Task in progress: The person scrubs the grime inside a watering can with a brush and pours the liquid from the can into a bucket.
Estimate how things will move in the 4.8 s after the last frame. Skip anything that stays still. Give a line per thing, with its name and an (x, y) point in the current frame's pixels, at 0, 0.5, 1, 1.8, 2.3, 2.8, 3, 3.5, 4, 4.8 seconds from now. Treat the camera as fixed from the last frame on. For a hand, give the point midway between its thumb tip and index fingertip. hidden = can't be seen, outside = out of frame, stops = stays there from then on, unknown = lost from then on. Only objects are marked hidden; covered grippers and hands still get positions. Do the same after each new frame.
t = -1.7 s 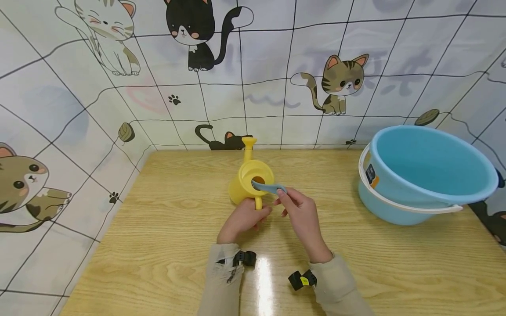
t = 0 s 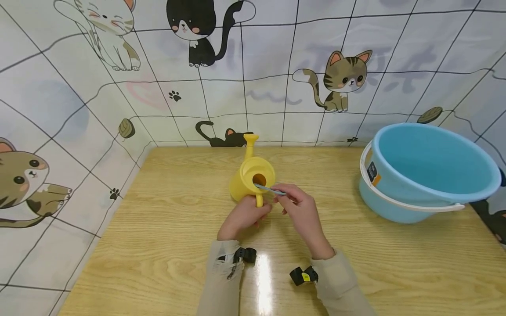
right hand: (279, 191) (285, 188) (288, 186) (292, 185) (290, 189) (286, 189) (289, 189) (288, 190) (278, 193) (283, 193)

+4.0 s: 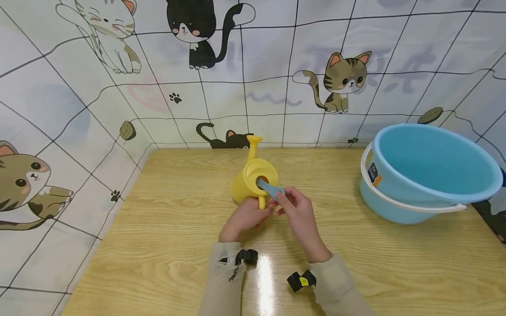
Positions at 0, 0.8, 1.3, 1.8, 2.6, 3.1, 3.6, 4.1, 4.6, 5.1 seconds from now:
right hand: (279, 194) (284, 195) (276, 195) (288, 189) (283, 192) (285, 191) (288, 194) stops

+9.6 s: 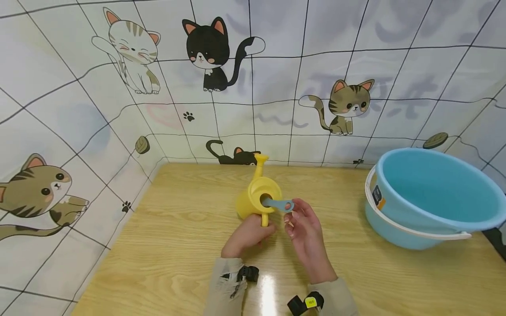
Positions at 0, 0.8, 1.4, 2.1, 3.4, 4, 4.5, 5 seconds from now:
right hand: (297, 207) (281, 215) (281, 220) (286, 217) (286, 217) (291, 214) (299, 210) (293, 212)

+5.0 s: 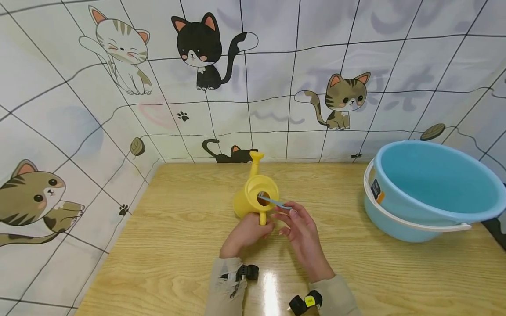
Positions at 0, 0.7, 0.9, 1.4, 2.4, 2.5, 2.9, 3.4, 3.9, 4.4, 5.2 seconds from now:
right hand: (291, 210) (291, 212) (290, 212) (285, 214) (285, 211) (285, 211) (288, 209) (299, 207) (301, 206) (293, 208) (298, 206)

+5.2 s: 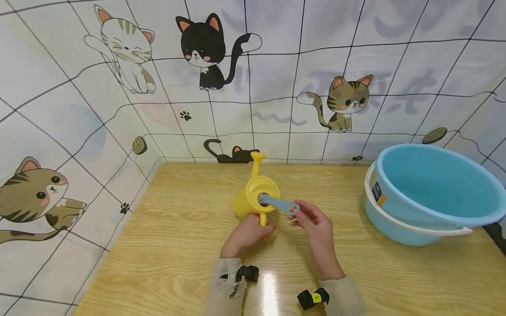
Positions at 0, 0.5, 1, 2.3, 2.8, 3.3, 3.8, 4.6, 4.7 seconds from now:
right hand: (299, 207) (300, 207) (293, 208) (297, 207) (293, 206) (293, 207) (300, 206) (289, 209) (288, 210)

